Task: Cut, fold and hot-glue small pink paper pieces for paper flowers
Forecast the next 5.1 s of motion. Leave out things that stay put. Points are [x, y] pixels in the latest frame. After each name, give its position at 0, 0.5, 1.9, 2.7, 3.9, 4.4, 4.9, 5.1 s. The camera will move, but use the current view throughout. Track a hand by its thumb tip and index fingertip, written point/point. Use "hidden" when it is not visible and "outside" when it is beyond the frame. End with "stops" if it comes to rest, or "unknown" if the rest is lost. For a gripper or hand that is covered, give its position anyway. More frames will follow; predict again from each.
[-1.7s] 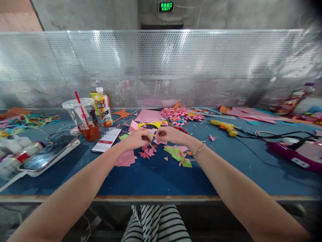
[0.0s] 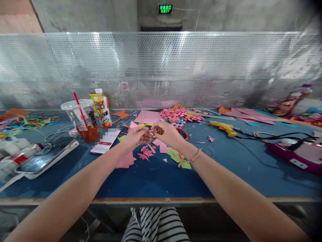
yellow hot glue gun: [224, 127] [224, 127] [224, 127] [224, 127] [224, 127] [224, 127] [218, 118] [216, 112]
right hand: [156, 133]/[151, 131] [156, 130]/[153, 126] [152, 132]/[151, 135] [151, 133]/[150, 134] [184, 131]/[182, 132] unknown

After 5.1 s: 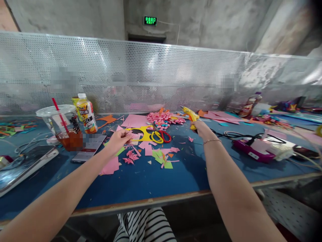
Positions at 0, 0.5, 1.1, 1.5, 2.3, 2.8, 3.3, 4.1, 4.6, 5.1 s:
yellow hot glue gun: [192, 116] [180, 113] [174, 115] [157, 117] [161, 111] [175, 105] [157, 122] [149, 125] stops
small folded pink paper piece: [131, 136] [128, 134] [124, 132] [131, 136] [129, 134] [130, 135] [128, 135] [131, 136] [134, 138] [135, 138]
left hand: [133, 135]/[132, 137] [124, 136]/[126, 136] [122, 132]/[124, 133] [133, 135]/[130, 136] [130, 132]/[128, 133] [130, 133]/[127, 134] [131, 135]/[128, 135] [131, 136]/[130, 135] [131, 141]/[130, 141] [130, 143]/[131, 142]
right hand: [190, 124]/[190, 123] [180, 123]/[181, 119] [173, 125]/[176, 120] [160, 128]/[164, 123] [159, 119]/[162, 118] [167, 112]/[169, 114] [154, 128]/[158, 129] [149, 131]/[156, 133] stops

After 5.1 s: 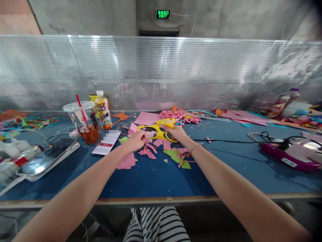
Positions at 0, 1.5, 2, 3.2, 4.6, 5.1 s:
left hand: [145, 140]/[146, 140] [145, 137]/[145, 135] [146, 133]/[143, 132] stops

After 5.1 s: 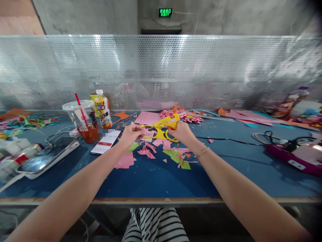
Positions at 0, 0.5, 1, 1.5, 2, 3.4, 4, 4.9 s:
right hand: [169, 129]/[172, 127] [169, 130]/[171, 130] [169, 130]/[171, 130] [163, 131]/[169, 127] [169, 130]/[170, 130] stops

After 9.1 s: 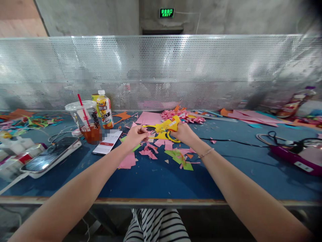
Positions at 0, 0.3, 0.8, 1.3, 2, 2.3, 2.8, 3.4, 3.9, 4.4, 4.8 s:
left hand: [149, 134]/[147, 134] [149, 134]/[146, 134] [149, 134]/[147, 133] [148, 133]/[146, 133] [149, 131]/[146, 131] stops

